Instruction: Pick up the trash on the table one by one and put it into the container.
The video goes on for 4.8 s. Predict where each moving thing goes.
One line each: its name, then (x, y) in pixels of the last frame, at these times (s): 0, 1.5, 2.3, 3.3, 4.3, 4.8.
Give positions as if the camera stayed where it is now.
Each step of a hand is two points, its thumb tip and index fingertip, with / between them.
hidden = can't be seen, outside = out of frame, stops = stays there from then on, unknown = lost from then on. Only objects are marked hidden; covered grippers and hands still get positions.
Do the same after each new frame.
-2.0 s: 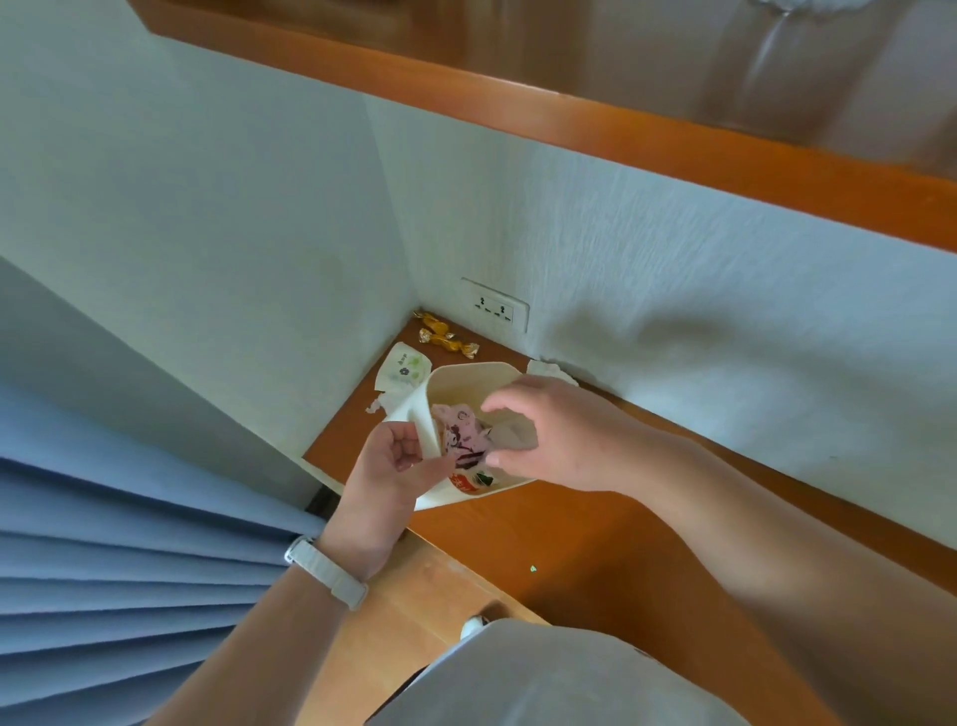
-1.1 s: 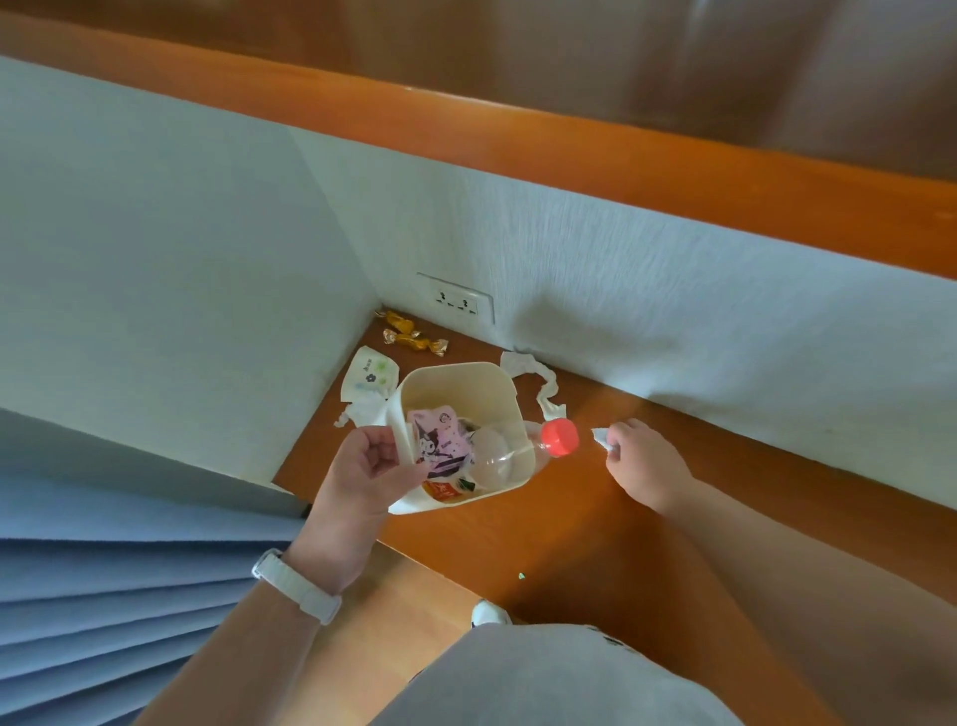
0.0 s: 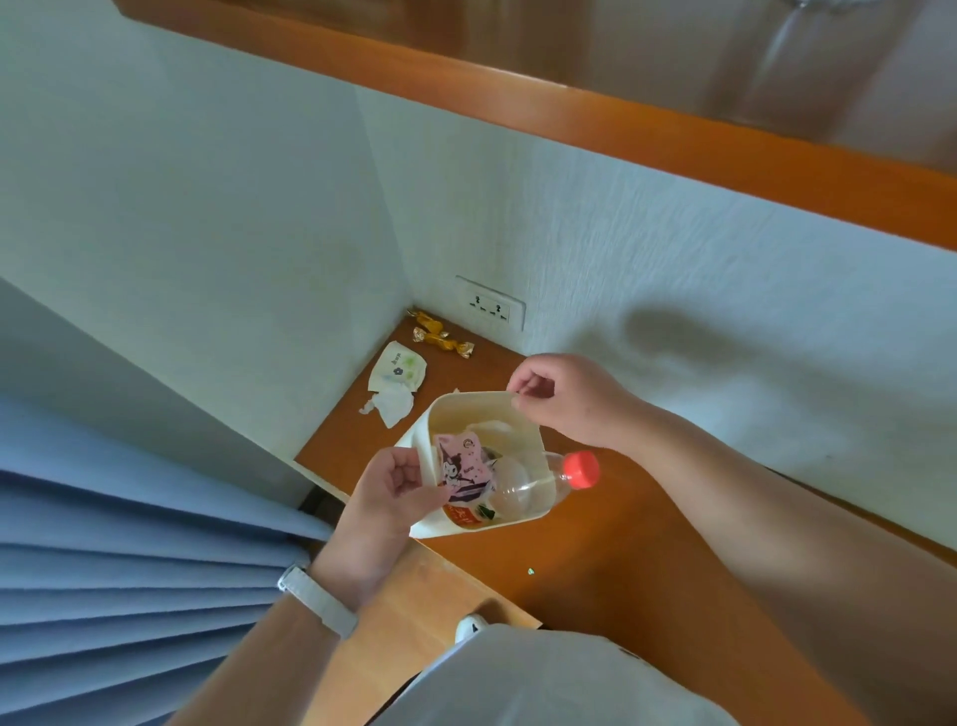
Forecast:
cream plastic container: (476, 461) (448, 461) (418, 491) (391, 497) (391, 447) (318, 377)
clear bottle with red cap: (535, 482) (506, 472) (483, 512) (452, 493) (445, 450) (445, 352)
long twisted white tissue: hidden (566, 356) (458, 434) (411, 459) (405, 409) (373, 380)
flattened floral paper cup: hidden hidden hidden (473, 437) (487, 328) (345, 372)
left hand: (450, 492)/(434, 463) (417, 489)/(402, 465) (381, 539)/(372, 492) (363, 544)/(346, 522) (353, 481)/(344, 464) (318, 416)/(299, 395)
right hand: (512, 399)/(508, 398) (587, 380)/(579, 383) (453, 440)/(454, 432) (477, 440)/(491, 406) (504, 326)/(509, 323) (350, 376)/(360, 333)

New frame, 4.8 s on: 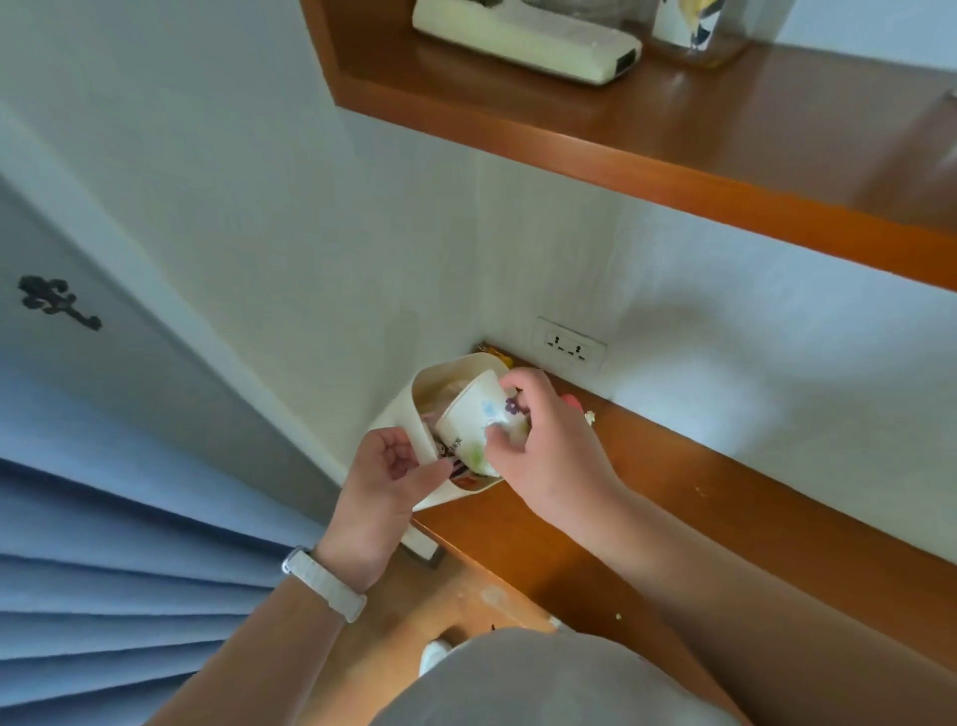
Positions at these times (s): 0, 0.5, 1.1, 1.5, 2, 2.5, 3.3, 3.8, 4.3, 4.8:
cream plastic container: (446, 424) (436, 419) (468, 437) (479, 465) (483, 474) (466, 479) (474, 472) (454, 470) (469, 464) (476, 473)
clear bottle with red cap: (571, 404) (539, 430) (522, 438) (530, 466) (535, 473) (517, 480) (517, 484) (497, 480) (515, 475) (521, 486)
long twisted white tissue: (494, 427) (468, 395) (476, 406) (481, 437) (486, 442) (470, 446) (478, 441) (459, 439) (476, 434) hidden
flattened floral paper cup: (481, 422) (444, 433) (451, 444) (461, 474) (465, 481) (448, 485) (446, 480) (428, 481) (445, 472) (448, 478)
crumpled white paper wad: (610, 481) (610, 481) (610, 481) (610, 481) (610, 481) (585, 498) hidden hidden hidden hidden
crumpled white paper wad: (577, 454) (577, 454) (577, 454) (577, 454) (577, 454) (577, 454) (577, 454) (570, 459) (567, 448) (485, 404)
left hand: (452, 464)/(422, 439) (445, 464)/(419, 427) (454, 464)/(427, 439) (469, 495)/(441, 476) (468, 504)/(444, 485) (446, 507)/(427, 490) (444, 502)/(427, 480) (422, 499)/(410, 482) (441, 490)/(425, 470) (440, 496)/(430, 473)
right hand: (486, 426)/(497, 385) (450, 456)/(437, 415) (609, 397)/(600, 387) (611, 494)/(609, 464) (610, 494)/(608, 489) (575, 500)/(572, 491) (501, 394)/(496, 386) (572, 467)/(562, 441) (565, 455)/(563, 453) (485, 414)/(479, 400)

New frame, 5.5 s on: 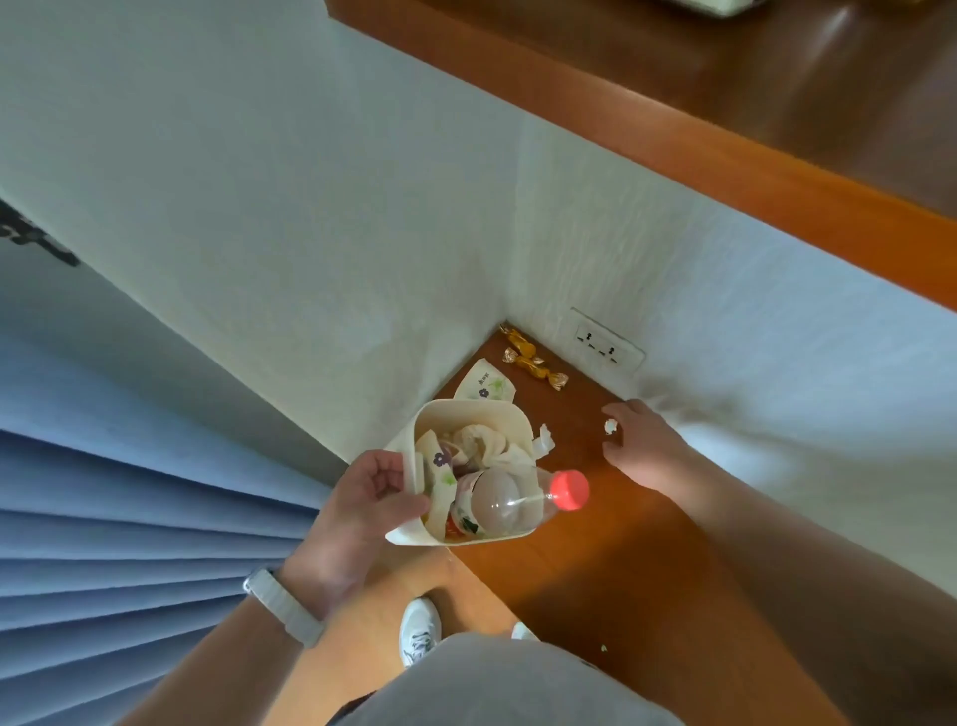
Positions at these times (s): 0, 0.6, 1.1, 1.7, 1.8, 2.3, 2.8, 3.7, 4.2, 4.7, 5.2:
cream plastic container: (470, 472) (466, 471) (471, 484) (446, 485) (440, 484) (439, 491) (438, 495) (393, 503) (375, 509) (381, 511) (397, 497)
clear bottle with red cap: (514, 500) (511, 499) (516, 514) (492, 510) (485, 506) (480, 512) (488, 518) (440, 512) (422, 517) (428, 521) (442, 508)
flattened floral paper cup: (438, 481) (437, 481) (437, 491) (416, 494) (411, 495) (409, 503) (409, 503) (365, 520) (348, 525) (352, 525) (365, 508)
tiny white paper ball: (610, 427) (599, 445) (492, 406) hidden hidden hidden hidden hidden hidden hidden hidden
torn white tissue scrap: (543, 442) (543, 442) (543, 442) (543, 442) (543, 442) (539, 457) (490, 420) hidden hidden hidden hidden
flat white tissue piece: hidden hidden hidden hidden hidden (475, 423) (475, 423) (475, 423) (473, 429) (475, 426) (418, 421)
left hand: (425, 507)/(417, 476) (420, 509)/(414, 483) (423, 515)/(416, 480) (401, 521)/(398, 490) (397, 521)/(392, 490) (397, 528)/(390, 499) (394, 529)/(390, 494) (354, 546)/(344, 525) (338, 555)/(327, 532) (340, 556)/(333, 531) (353, 533)/(347, 507)
right hand: (607, 441)/(603, 409) (597, 448)/(590, 444) (481, 416)/(484, 405) (536, 424)/(537, 405) (537, 445)/(535, 414) (553, 455)/(549, 463) (493, 430)/(490, 421) (487, 435)/(477, 398) (495, 429)/(475, 405) (495, 420)/(491, 417) (441, 425)/(449, 425)

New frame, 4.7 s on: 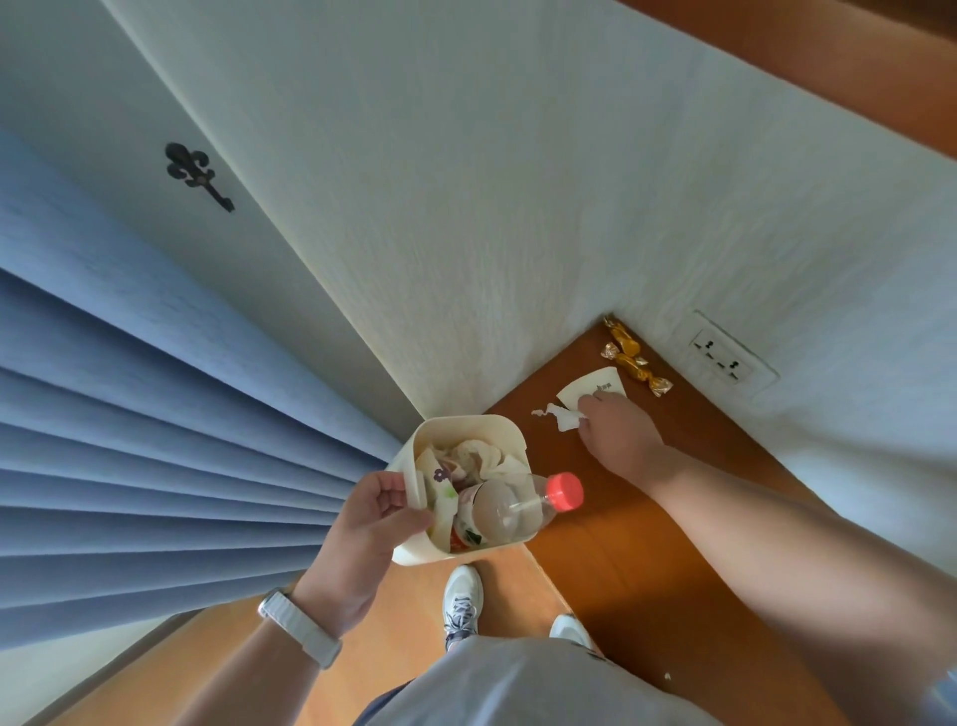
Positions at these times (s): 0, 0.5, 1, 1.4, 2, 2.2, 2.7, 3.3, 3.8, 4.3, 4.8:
cream plastic container: (468, 488) (486, 478) (491, 493) (502, 473) (480, 485) (479, 482) (495, 468) (502, 483) (521, 493) (504, 488) (470, 482)
clear bottle with red cap: (513, 507) (530, 498) (537, 521) (548, 501) (523, 510) (522, 509) (537, 496) (549, 508) (567, 528) (547, 508) (512, 500)
flattened floral paper cup: (440, 495) (454, 481) (458, 497) (470, 480) (452, 494) (450, 490) (464, 472) (467, 486) (485, 501) (469, 494) (436, 496)
flat white tissue piece: (564, 418) (522, 408) (492, 426) (508, 427) (481, 446) (479, 444) (495, 426) hidden hidden hidden hidden
flattened floral paper cup: (592, 389) (592, 389) (592, 389) (592, 389) (587, 398) (588, 409) (575, 388) (507, 439) (514, 453) (489, 444) (454, 441)
left hand: (427, 523)/(420, 496) (442, 503)/(437, 476) (440, 522)/(444, 486) (457, 503)/(452, 474) (438, 521)/(430, 493) (434, 515)/(431, 489) (454, 493)/(447, 465) (449, 513)/(451, 480) (464, 528)/(466, 488) (458, 511)/(455, 481) (426, 521)/(418, 495)
right hand: (586, 416)/(582, 411) (543, 416)/(552, 418) (517, 419)/(523, 423) (596, 393)/(600, 394) (591, 420)/(617, 405) (606, 424)/(611, 422) (597, 386)/(596, 372) (546, 431)/(541, 411) (544, 429)/(550, 434) (602, 399)/(601, 395) (634, 380)/(641, 363)

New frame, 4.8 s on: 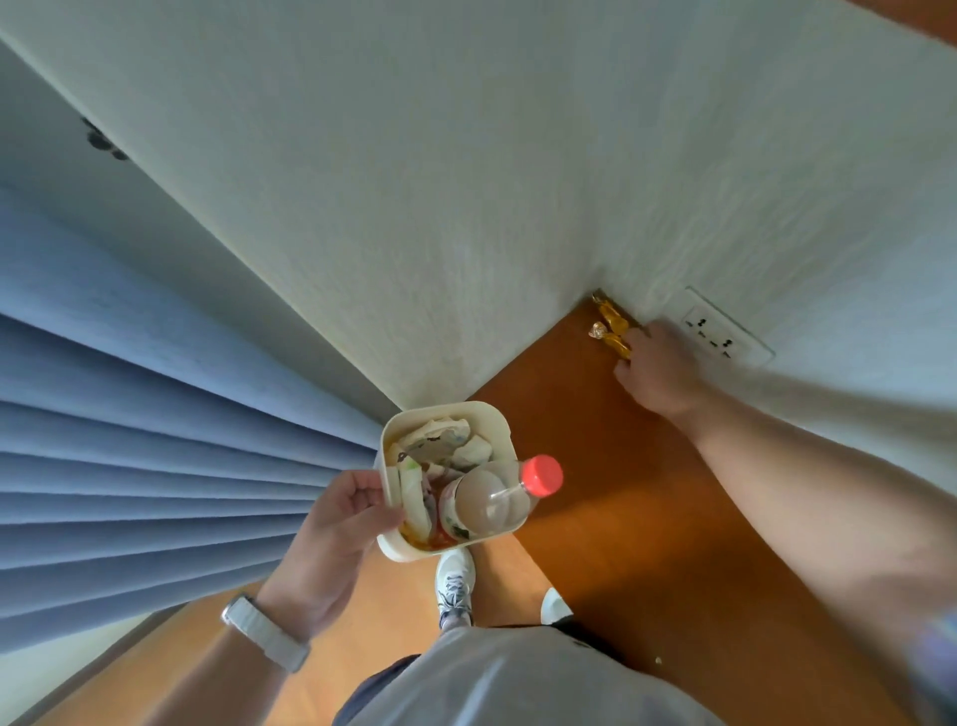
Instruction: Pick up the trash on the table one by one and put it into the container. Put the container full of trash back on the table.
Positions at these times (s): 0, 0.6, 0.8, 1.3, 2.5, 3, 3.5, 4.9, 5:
cream plastic container: (452, 479) (460, 477) (473, 473) (493, 462) (497, 442) (503, 441) (528, 469) (592, 348) (592, 344)
clear bottle with red cap: (496, 495) (505, 500) (512, 505) (534, 494) (545, 464) (552, 471) (581, 515) (651, 338) (654, 333)
flattened floral paper cup: (416, 495) (426, 491) (436, 486) (447, 476) (461, 454) (466, 450) (485, 481) (582, 370) (587, 366)
flattened floral paper cup: (431, 439) (447, 434) (459, 430) (457, 417) (484, 393) (492, 396) (513, 420) (569, 315) (573, 312)
gold candy wrapper: (616, 343) (600, 384) (572, 379) (472, 445) (519, 412) (528, 446) hidden hidden hidden
gold candy wrapper: (612, 314) (612, 314) (612, 314) (612, 314) (608, 340) (604, 343) (555, 445) (603, 320) (605, 319)
left hand: (404, 524)/(396, 494) (413, 511)/(411, 482) (420, 507)/(419, 473) (428, 496)/(434, 459) (445, 472)/(441, 442) (450, 469)/(454, 436) (469, 502)/(471, 456) (583, 387)/(566, 374) (587, 382)/(571, 372)
right hand: (622, 361)/(628, 343) (600, 396)/(614, 406) (576, 389)/(579, 386) (509, 423)/(500, 403) (615, 359)/(622, 357) (630, 373)/(621, 358) (579, 442)/(568, 428) (649, 367)/(649, 358) (649, 357)/(648, 350)

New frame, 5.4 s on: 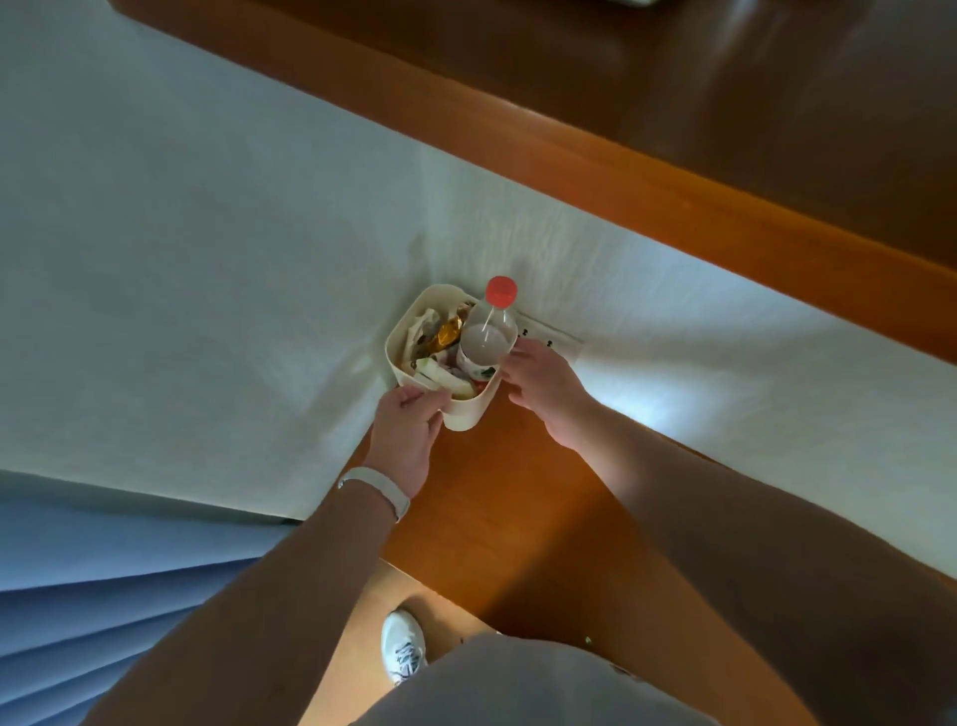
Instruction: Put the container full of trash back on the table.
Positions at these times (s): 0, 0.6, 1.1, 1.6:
left hand: (449, 391)/(437, 381) (447, 434)/(431, 392) (509, 527)/(497, 461) (542, 627)/(517, 540)
right hand: (498, 364)/(489, 354) (562, 390)/(559, 359) (624, 513)/(610, 447) (687, 605)/(660, 518)

